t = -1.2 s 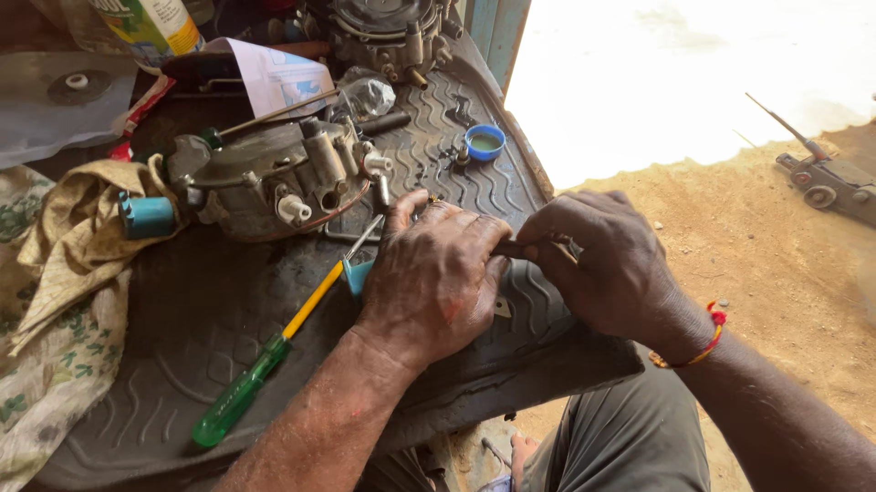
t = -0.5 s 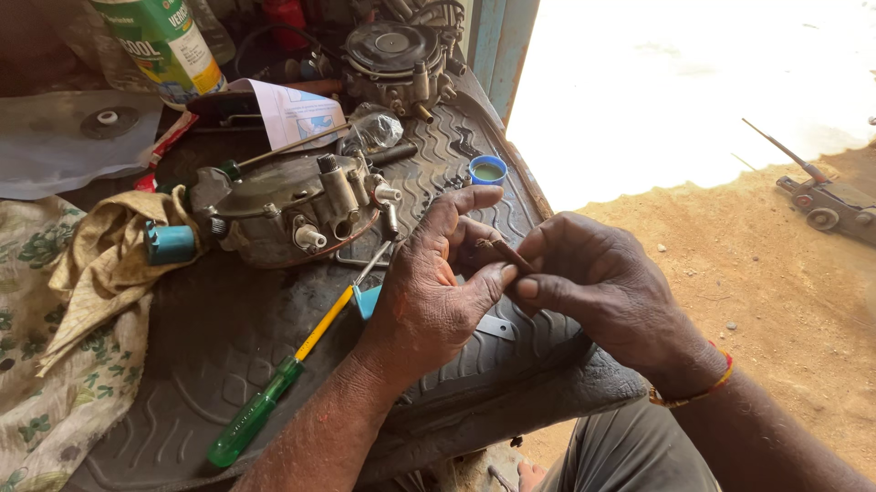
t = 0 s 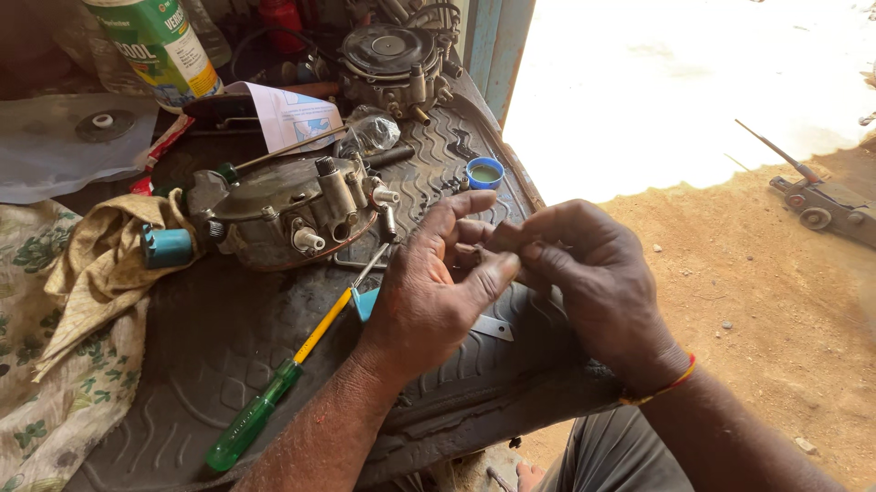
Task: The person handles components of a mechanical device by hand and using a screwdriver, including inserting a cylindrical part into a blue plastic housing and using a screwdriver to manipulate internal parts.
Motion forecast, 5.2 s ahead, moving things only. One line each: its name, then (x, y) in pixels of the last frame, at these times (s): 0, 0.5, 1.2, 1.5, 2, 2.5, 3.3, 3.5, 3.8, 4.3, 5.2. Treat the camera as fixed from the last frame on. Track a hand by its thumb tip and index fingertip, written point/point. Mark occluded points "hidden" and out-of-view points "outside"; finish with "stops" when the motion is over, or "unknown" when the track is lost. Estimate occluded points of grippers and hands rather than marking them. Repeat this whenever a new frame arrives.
small brown piece of sandpaper: (508, 239) (510, 259) (499, 241) (497, 221) (494, 217) (500, 217) (497, 216) (498, 221) (495, 222) (494, 215) (491, 221)
left hand: (506, 267)/(492, 204) (503, 261)/(503, 238) (500, 251)/(499, 232) (496, 231)/(493, 221) (487, 223)/(492, 217) (494, 222)/(500, 215) (493, 223)/(498, 219) (493, 227)/(498, 222) (496, 229)/(500, 216) (487, 223)/(492, 213) (497, 235)/(498, 217)
right hand: (531, 251)/(524, 238) (528, 265)/(521, 252) (521, 252)/(508, 231) (509, 226)/(505, 220) (506, 220)/(507, 219) (514, 230)/(512, 220) (513, 231)/(513, 221) (508, 230)/(510, 221) (506, 229)/(504, 218) stops

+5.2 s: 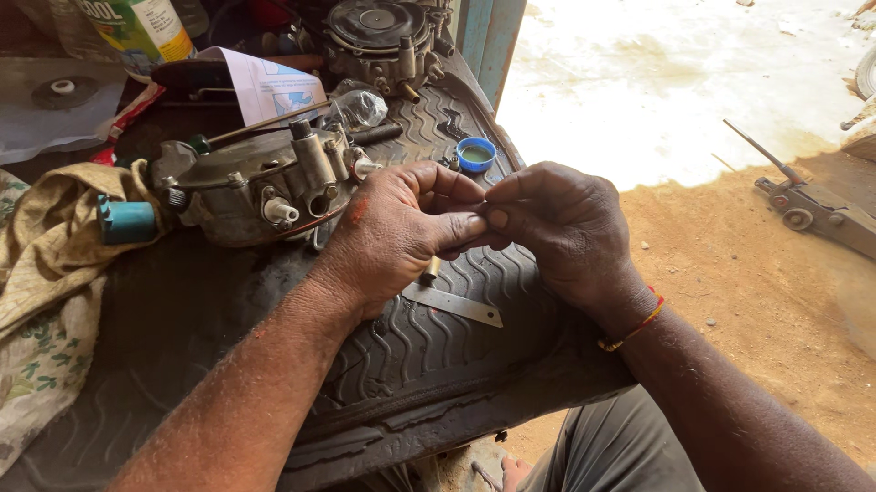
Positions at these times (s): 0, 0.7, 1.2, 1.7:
left hand: (488, 220)/(489, 201) (481, 219)/(479, 207) (481, 217)/(478, 208) (474, 224)/(470, 199)

